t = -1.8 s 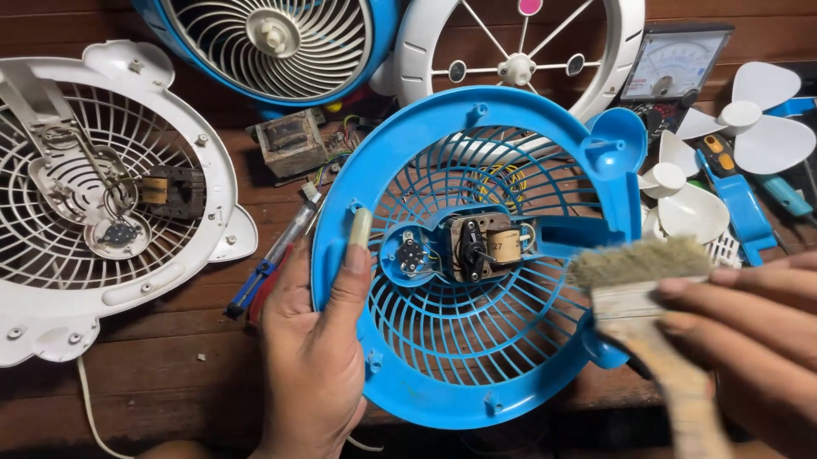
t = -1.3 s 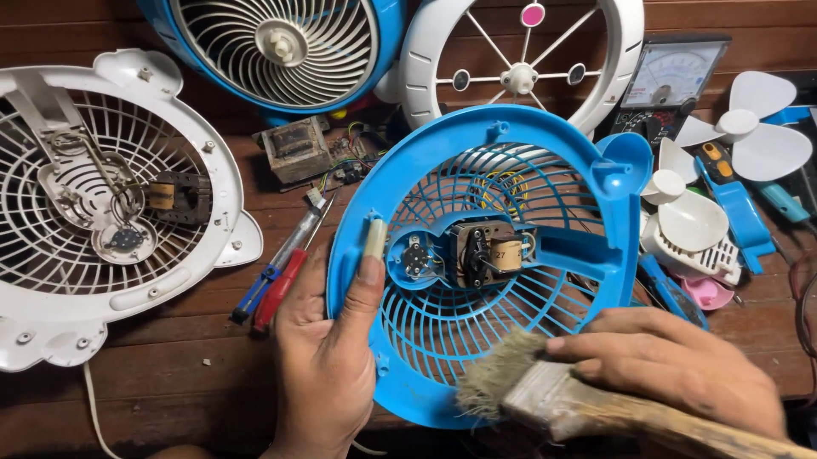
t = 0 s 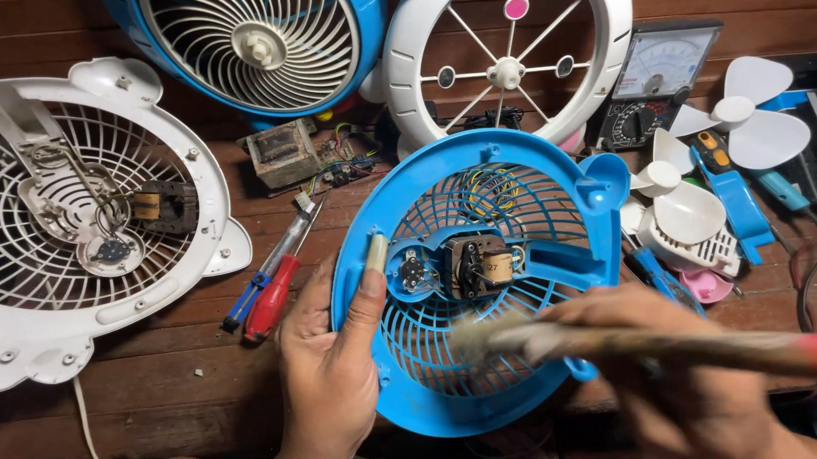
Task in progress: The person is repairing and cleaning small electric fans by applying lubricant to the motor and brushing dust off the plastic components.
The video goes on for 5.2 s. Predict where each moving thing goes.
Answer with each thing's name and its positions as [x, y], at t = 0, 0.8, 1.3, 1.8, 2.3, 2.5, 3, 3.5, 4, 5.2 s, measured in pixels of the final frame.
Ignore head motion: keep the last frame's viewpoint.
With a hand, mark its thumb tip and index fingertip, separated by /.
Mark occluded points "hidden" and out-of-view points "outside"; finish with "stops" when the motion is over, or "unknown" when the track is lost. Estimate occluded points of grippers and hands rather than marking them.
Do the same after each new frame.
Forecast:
blue fan rear grille with motor: [477, 275] [490, 283] [482, 280] [473, 282] [473, 273] [476, 274] [491, 281] [486, 279] [495, 276] [496, 278]
wooden paintbrush with red tip: [625, 344] [555, 239] [554, 245] [607, 242] [663, 240] [629, 260] [494, 328] [617, 237] [478, 302] [492, 326]
left hand: [372, 273]/[385, 247] [413, 296]/[391, 254] [395, 289]/[384, 253] [386, 282]/[382, 247] [355, 264]/[360, 228] [344, 257]/[366, 267] [356, 261]/[379, 295] [357, 264]/[385, 256] [368, 285]/[380, 250] [392, 300]/[391, 262]
right hand: [625, 346]/[578, 319] [586, 293]/[577, 267] [578, 280]/[594, 275] [603, 262]/[637, 287] [622, 263]/[622, 222] [590, 257]/[594, 224] [491, 336]/[441, 296] [548, 275]/[586, 209] [452, 325]/[459, 296] [485, 360]/[464, 322]

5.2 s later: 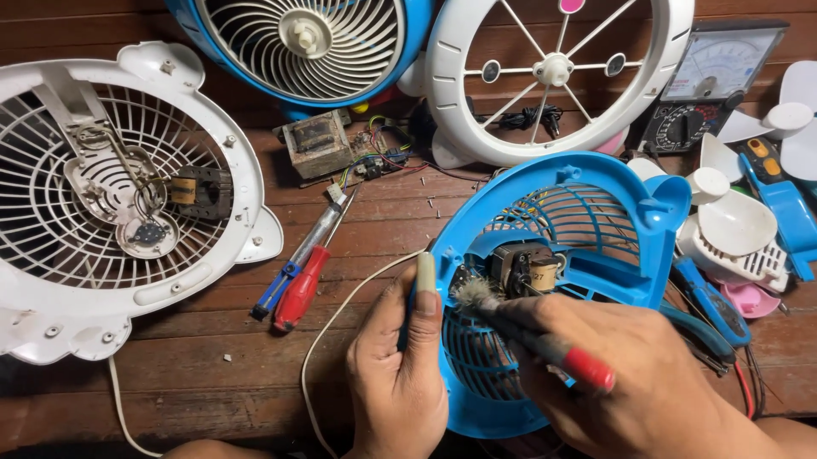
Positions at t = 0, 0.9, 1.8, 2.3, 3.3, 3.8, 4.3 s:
blue fan rear grille with motor: [536, 283] [530, 284] [526, 285] [520, 285] [517, 291] stops
wooden paintbrush with red tip: [530, 331] [588, 322] [549, 265] [587, 249] [615, 280] [568, 355] [721, 308]
left hand: [428, 299]/[425, 260] [402, 279]/[412, 249] [391, 270]/[414, 291] [389, 272]/[416, 300] [388, 281]/[410, 295] [392, 293]/[411, 306] [388, 288]/[412, 315]
right hand: [522, 365]/[501, 325] [564, 346]/[554, 302] [554, 277]/[531, 232] [590, 255]/[586, 248] [593, 295]/[619, 288] [528, 364]/[589, 372] [666, 295]/[690, 265]

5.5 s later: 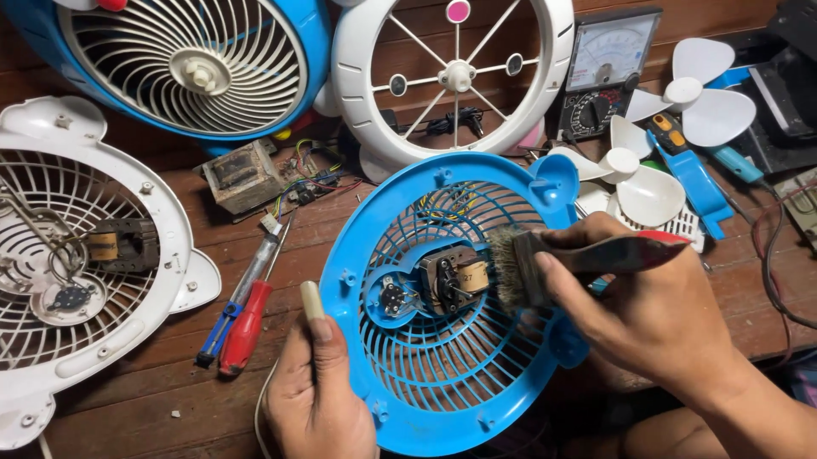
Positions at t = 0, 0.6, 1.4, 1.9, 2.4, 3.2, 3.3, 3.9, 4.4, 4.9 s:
blue fan rear grille with motor: [449, 296] [446, 293] [445, 292] [444, 291] [440, 286] [421, 278] [425, 279] [416, 277] stops
wooden paintbrush with red tip: [581, 259] [581, 269] [565, 256] [538, 258] [628, 244] [806, 207] [795, 224] [720, 281] [694, 294] [691, 303]
left hand: [319, 318]/[331, 299] [305, 316]/[289, 286] [305, 311]/[290, 282] [303, 308]/[286, 276] [289, 266]/[270, 244] [276, 236]/[266, 224] [271, 235]/[264, 223] [264, 241]/[259, 233] [258, 243]/[254, 240] [226, 249]/[235, 247]
right hand: [541, 276]/[547, 258] [529, 290]/[551, 288] [535, 263]/[548, 248] [520, 264]/[521, 252] [559, 272]/[562, 253] [743, 283]/[736, 251] [745, 282]/[738, 249] [717, 314]/[699, 273] [703, 325]/[673, 277] [710, 193]/[744, 184]

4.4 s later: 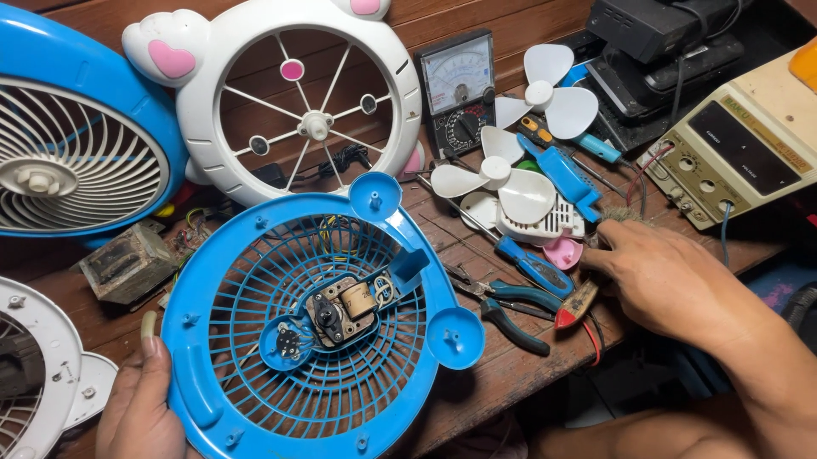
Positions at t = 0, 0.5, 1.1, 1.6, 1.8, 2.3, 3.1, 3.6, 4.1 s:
blue fan rear grille with motor: [310, 326] [307, 325] [307, 325] [316, 324] [321, 326] [152, 342] [169, 337] [137, 360] [137, 360]
small blue vented motor cover: [564, 176] [558, 173] [599, 169] [527, 194] [514, 198] [508, 209] [446, 273] [414, 301] [413, 299]
left hand: [152, 328]/[155, 322] [112, 344]/[127, 337] [117, 365]/[90, 365] [184, 333]/[205, 306] [159, 351]/[190, 323] outside/[16, 384] outside [342, 439]/[292, 401] [379, 293]/[416, 241]
right hand: [609, 299]/[575, 261] [579, 181]/[609, 166] [587, 159]/[624, 157] [531, 207]/[558, 147] [518, 214]/[543, 152] [512, 229]/[534, 164] [463, 317]/[470, 219] [429, 351]/[450, 249] [457, 384]/[452, 257]

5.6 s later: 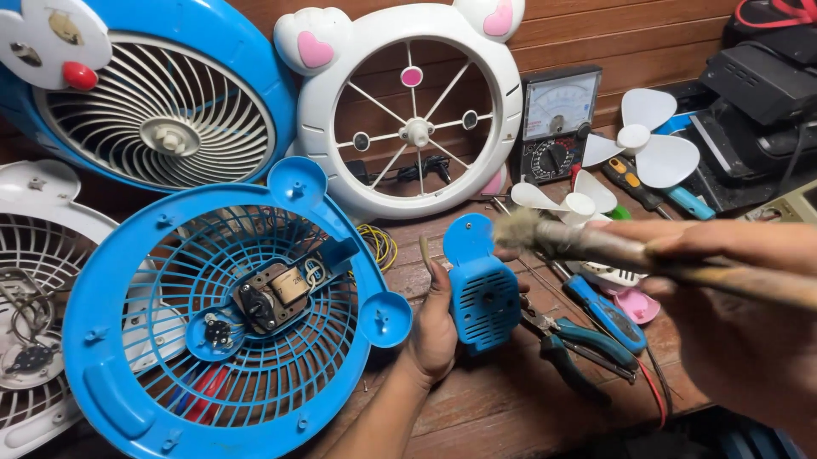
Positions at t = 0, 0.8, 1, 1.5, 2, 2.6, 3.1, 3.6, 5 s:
wooden paintbrush with red tip: [657, 258] [606, 247] [615, 237] [621, 232] [635, 229] [590, 256] [546, 291] [576, 264] [606, 283]
left hand: [432, 262]/[514, 267] [425, 273]/[487, 252] [425, 277]/[480, 263] [422, 269]/[492, 265] [417, 269]/[494, 270] [411, 269]/[480, 277] [406, 265]/[492, 259] [405, 266]/[499, 273] [403, 260]/[503, 259]
right hand: [656, 283]/[651, 257] [614, 263]/[571, 244] [594, 247]/[566, 229] [609, 235]/[588, 219] [621, 243]/[610, 227] [576, 268]/[565, 239] [537, 306]/[536, 281] [561, 283]/[561, 261] [580, 289]/[553, 262]

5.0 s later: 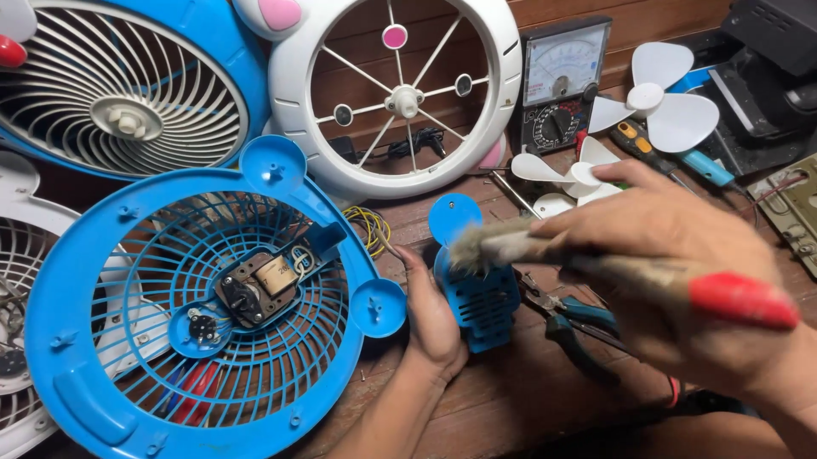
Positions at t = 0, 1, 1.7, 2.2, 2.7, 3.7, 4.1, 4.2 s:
wooden paintbrush with red tip: [619, 268] [630, 182] [607, 232] [647, 225] [667, 165] [664, 173] [604, 224] [570, 232]
small blue vented motor cover: [475, 283] [481, 284] [476, 277] [469, 271] [469, 256] [497, 265] stops
left hand: [394, 245]/[503, 240] [401, 240]/[523, 251] [406, 245]/[502, 245] [404, 238]/[492, 226] [475, 259]/[490, 245] [531, 285]/[465, 233] [526, 289]/[457, 233] [538, 297]/[458, 234]
right hand: [590, 277]/[559, 247] [644, 181]/[649, 153] [602, 250]/[589, 232] [607, 238]/[590, 245] [681, 167]/[704, 131] [667, 170]/[686, 134] [556, 235]/[601, 234] [531, 242]/[573, 244]

